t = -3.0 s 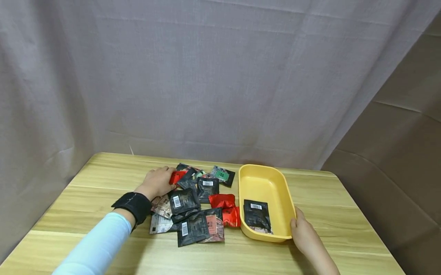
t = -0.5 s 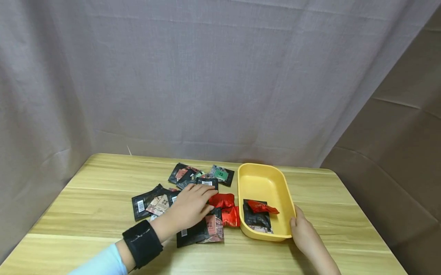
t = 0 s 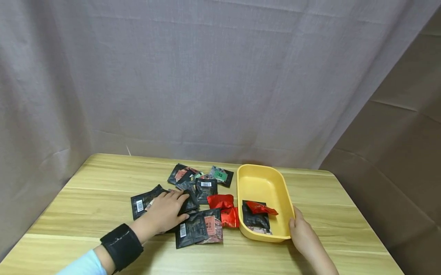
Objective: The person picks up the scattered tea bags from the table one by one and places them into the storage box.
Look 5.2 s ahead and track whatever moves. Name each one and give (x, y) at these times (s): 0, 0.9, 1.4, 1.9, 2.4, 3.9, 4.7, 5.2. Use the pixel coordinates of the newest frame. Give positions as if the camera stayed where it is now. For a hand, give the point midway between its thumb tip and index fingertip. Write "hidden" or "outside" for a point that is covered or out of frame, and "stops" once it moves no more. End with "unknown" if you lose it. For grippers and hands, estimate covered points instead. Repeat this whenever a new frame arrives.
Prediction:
black tea bag with barcode: (186, 201) (197, 195) (242, 199) (263, 209) (264, 211) (261, 219) stops
black tea bag with beige floral print: (159, 205) (159, 205) (159, 205) (159, 205) (159, 205) hidden (160, 200) (225, 200)
left hand: (197, 204) (204, 191) (247, 197) (268, 205) (275, 213) (186, 197) (178, 196) (225, 198)

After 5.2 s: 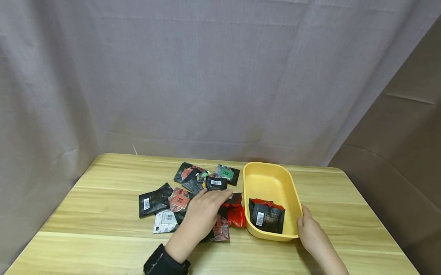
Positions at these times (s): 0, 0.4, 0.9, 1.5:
black tea bag with beige floral print: (231, 199) (272, 220) (274, 222) (269, 219)
left hand: (231, 197) (274, 209) (285, 220) (253, 197)

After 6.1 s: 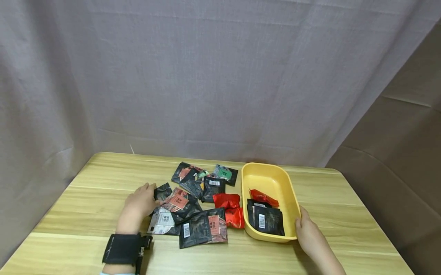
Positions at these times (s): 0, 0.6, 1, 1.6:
black tea bag with green label: (160, 194) (161, 192) (162, 185) (231, 193)
left hand: (167, 192) (168, 192) (170, 178) (235, 192)

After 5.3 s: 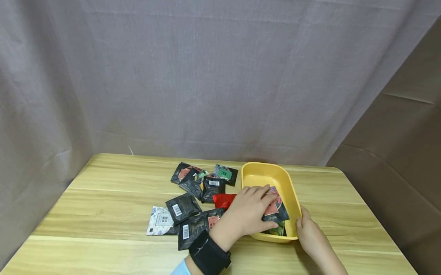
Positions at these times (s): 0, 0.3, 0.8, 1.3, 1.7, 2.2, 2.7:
black tea bag with pink label: (274, 206) (277, 213) (269, 216) stops
red foil tea packet: (223, 201) (223, 201) (223, 201) (223, 201) (235, 201) (235, 192) (259, 179)
left hand: (284, 209) (288, 218) (269, 205) (244, 202) (242, 200) (240, 190) (265, 179)

